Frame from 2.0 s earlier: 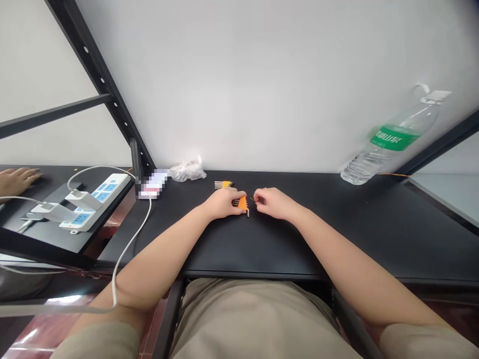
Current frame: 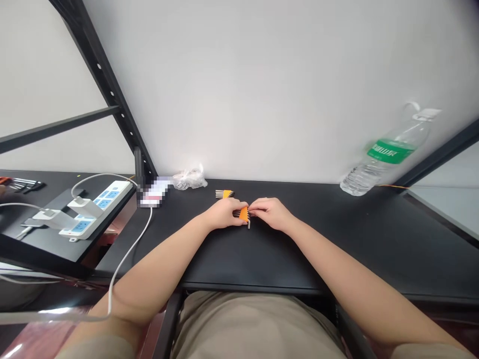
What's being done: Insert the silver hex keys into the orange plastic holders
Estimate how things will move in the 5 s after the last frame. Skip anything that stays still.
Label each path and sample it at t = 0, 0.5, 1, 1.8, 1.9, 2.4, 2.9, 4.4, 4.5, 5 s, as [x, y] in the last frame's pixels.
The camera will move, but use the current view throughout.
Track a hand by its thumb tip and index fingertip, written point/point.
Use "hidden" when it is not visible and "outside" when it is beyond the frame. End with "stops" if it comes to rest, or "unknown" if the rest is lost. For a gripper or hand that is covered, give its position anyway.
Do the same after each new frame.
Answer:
small silver hex key: hidden hidden [260, 198] [263, 203] [263, 203] [251, 205] [251, 204] hidden hidden hidden
left hand: [246, 222]/[243, 216] [249, 219]/[251, 212] [247, 221]/[251, 209] [246, 220]/[248, 204] [246, 219]/[248, 204] [246, 218]/[248, 205] [246, 217]/[249, 205] [247, 220]/[250, 207] stops
right hand: [253, 211]/[248, 213] [255, 208]/[251, 207] [264, 200]/[262, 201] [270, 206]/[271, 209] [270, 207]/[271, 210] [260, 209]/[258, 210] [258, 206]/[253, 209] [270, 213]/[271, 214] [267, 214]/[268, 214] [261, 211]/[258, 211]

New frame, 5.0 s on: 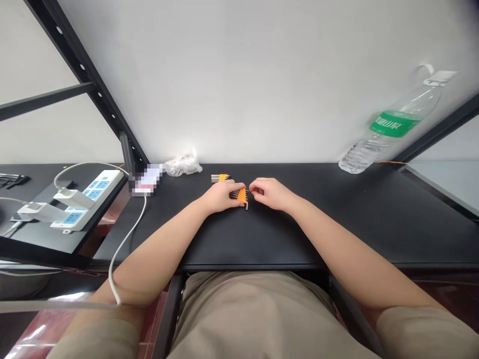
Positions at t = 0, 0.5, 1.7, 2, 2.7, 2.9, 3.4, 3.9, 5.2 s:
orange hex key holder: [242, 195] [242, 197] [246, 196] [250, 193] [260, 185] [264, 181] [264, 172] stops
orange hex key holder: [223, 177] [223, 177] [223, 177] [223, 177] [222, 179] [222, 180] [232, 186] [239, 191] [240, 194]
bunch of silver hex keys: [215, 178] [215, 178] [215, 178] [215, 178] hidden hidden hidden [244, 188] [246, 190]
left hand: [244, 205]/[245, 194] [244, 206]/[246, 193] [245, 205]/[250, 194] [250, 202]/[256, 186] [228, 188]/[225, 169] [226, 188]/[226, 175] [237, 195]/[237, 182] [247, 200]/[240, 194] [249, 202]/[236, 202]
right hand: [257, 195]/[254, 196] [257, 195]/[255, 196] [252, 195]/[250, 188] [254, 187]/[254, 185] [259, 184]/[259, 185] [267, 178]/[267, 174] [255, 189]/[252, 183] [245, 189]/[242, 185] [248, 178]/[246, 182]

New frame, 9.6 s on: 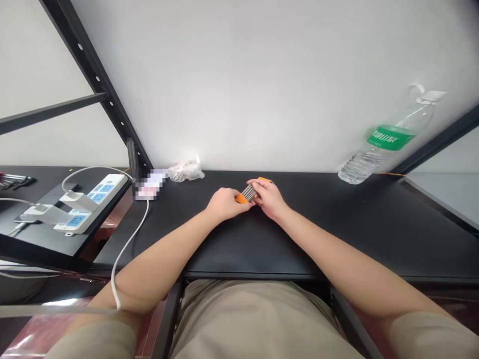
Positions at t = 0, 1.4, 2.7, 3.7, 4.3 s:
orange hex key holder: [242, 199] [245, 202] [231, 192] stops
bunch of silver hex keys: [249, 192] [259, 189] [256, 209] stops
left hand: [254, 206]/[239, 208] [253, 206]/[240, 210] [239, 195]/[230, 198] [241, 199]/[233, 200] [242, 199]/[233, 200]
right hand: [252, 183]/[249, 185] [259, 176]/[258, 182] [248, 199]/[244, 197] [252, 198]/[249, 197] [264, 193]/[258, 193]

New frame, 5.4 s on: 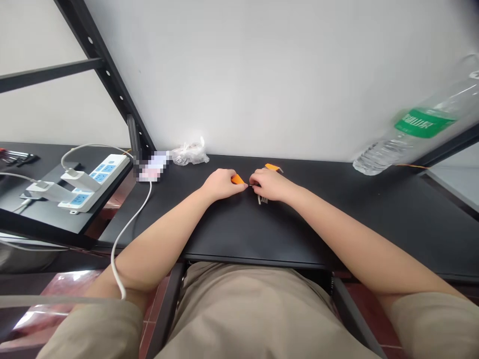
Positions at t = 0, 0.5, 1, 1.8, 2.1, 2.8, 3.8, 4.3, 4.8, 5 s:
orange hex key holder: [238, 179] [237, 179] [236, 179] [236, 177] [236, 177] [237, 177] [247, 185] [239, 175] stops
large silver hex key: [257, 194] [254, 187] [261, 190] [251, 184] [253, 182] [249, 168] [249, 170] [243, 162] [243, 163] [244, 166]
long silver hex key: hidden hidden hidden hidden hidden [250, 182] [253, 184] [254, 184] [254, 177] [251, 171]
left hand: [246, 187]/[237, 186] [247, 186]/[237, 185] [247, 186]/[237, 185] [241, 184]/[235, 181] [241, 183]/[235, 180] [242, 183]/[242, 173] [250, 192]/[252, 182] [243, 182]/[243, 167] stops
right hand: [254, 189]/[253, 188] [263, 181]/[258, 181] [275, 192]/[259, 187] [265, 184]/[265, 186] [265, 184]/[267, 187] [263, 173]/[259, 173] [259, 178]/[248, 174] [264, 181]/[264, 186] [264, 178]/[264, 181] [263, 171]/[259, 175]

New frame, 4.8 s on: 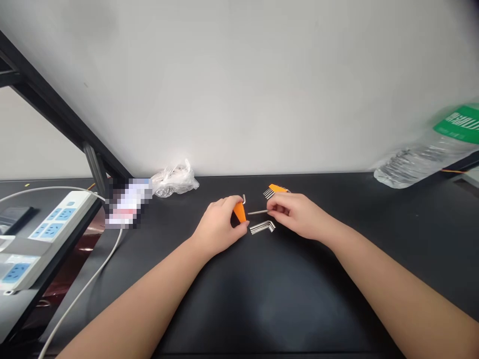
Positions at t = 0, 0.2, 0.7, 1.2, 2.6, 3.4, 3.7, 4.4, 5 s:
orange hex key holder: [239, 212] [241, 213] [247, 222] [245, 220] [243, 216] [246, 218] [248, 221] [247, 215] [250, 210]
left hand: [245, 223]/[244, 204] [246, 225]/[245, 205] [252, 233]/[253, 216] [250, 228]/[257, 209] [250, 229]/[249, 195] [251, 226]/[255, 211] [252, 228]/[253, 212] [250, 224]/[256, 201] [253, 217]/[250, 205]
right hand: [274, 214]/[274, 218] [272, 207]/[267, 213] [263, 220]/[255, 221] [267, 222]/[264, 225] [272, 209]/[265, 214] [275, 226]/[272, 229] [273, 228]/[272, 231] [277, 226]/[278, 227] [276, 218]/[277, 219]

